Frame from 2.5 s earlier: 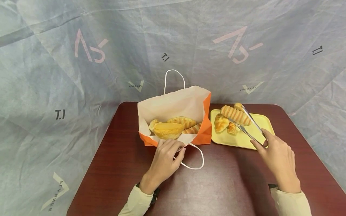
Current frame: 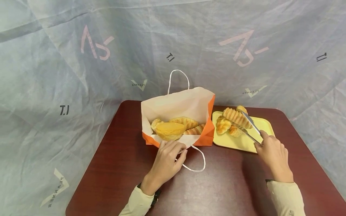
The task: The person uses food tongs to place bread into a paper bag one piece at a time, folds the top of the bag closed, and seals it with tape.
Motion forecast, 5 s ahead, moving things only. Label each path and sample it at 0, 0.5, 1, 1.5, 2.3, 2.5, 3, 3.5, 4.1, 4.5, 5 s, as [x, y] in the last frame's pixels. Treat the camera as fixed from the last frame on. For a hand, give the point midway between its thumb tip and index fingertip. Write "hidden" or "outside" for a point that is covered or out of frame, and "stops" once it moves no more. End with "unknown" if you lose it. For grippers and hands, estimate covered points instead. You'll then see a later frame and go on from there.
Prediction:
long ridged spiral bread roll: [237, 118] [237, 118] [237, 118] [238, 117] [241, 115] [240, 116] [241, 114] [238, 113] [237, 113] [235, 112] [231, 109]
right hand: [260, 138] [257, 137] [255, 138] [256, 140] [261, 141] [260, 143] [262, 143] [259, 144] [258, 145] [256, 145] [253, 145]

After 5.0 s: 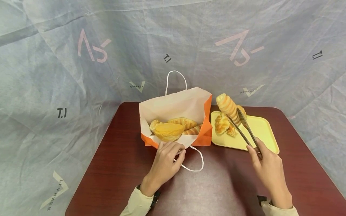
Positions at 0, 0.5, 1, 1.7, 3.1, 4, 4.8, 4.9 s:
metal food tongs: [244, 131] [244, 129] [241, 127] [233, 126] [209, 128] [199, 126] [195, 125] [195, 125]
long ridged spiral bread roll: [229, 108] [227, 104] [224, 103] [213, 101] [186, 107] [175, 109] [172, 111] [172, 111]
right hand: [250, 144] [250, 142] [247, 141] [241, 138] [219, 138] [208, 135] [203, 134] [202, 133]

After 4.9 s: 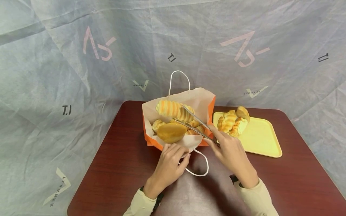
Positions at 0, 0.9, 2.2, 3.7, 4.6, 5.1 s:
metal food tongs: [198, 125] [199, 124] [216, 123] [249, 124] [249, 121] [251, 122]
long ridged spiral bread roll: [175, 110] [176, 118] stops
right hand: [206, 134] [207, 133] [226, 135] [255, 133] [255, 129] [257, 128]

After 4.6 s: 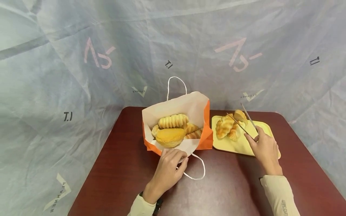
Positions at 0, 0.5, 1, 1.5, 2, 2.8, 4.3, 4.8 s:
metal food tongs: [245, 124] [248, 125] [249, 125] [247, 124] [248, 125] [254, 126] [255, 123] [253, 125]
right hand: [252, 131] [254, 130] [255, 131] [253, 131] [254, 133] [258, 134] [260, 133] [259, 136]

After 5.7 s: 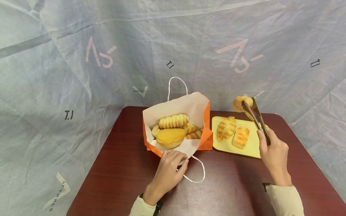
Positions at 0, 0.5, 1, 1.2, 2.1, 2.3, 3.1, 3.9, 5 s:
metal food tongs: [256, 119] [253, 119] [251, 119] [247, 120] [222, 122] [219, 123] [208, 125] [206, 127] [235, 127]
small oval bread roll: [243, 104] [238, 99] [235, 97] [229, 98] [202, 105] [199, 107] [188, 112] [190, 115] [193, 133]
right hand: [262, 130] [260, 129] [258, 131] [254, 132] [229, 134] [226, 135] [216, 135] [216, 138] [241, 140]

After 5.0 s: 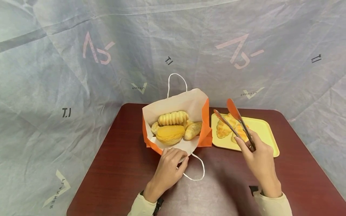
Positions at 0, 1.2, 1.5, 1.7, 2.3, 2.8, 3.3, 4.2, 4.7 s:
metal food tongs: [235, 124] [262, 135] [259, 138] [256, 140] [249, 139] [245, 140] [247, 143] [251, 139] [251, 136]
rectangular orange-striped pastry: [240, 133] [240, 133] [240, 133] [240, 133] [240, 133] [235, 130] [236, 132] [240, 121] [240, 117]
right hand: [241, 137] [270, 153] [267, 155] [265, 156] [257, 154] [251, 153] [250, 155] [254, 151] [254, 149]

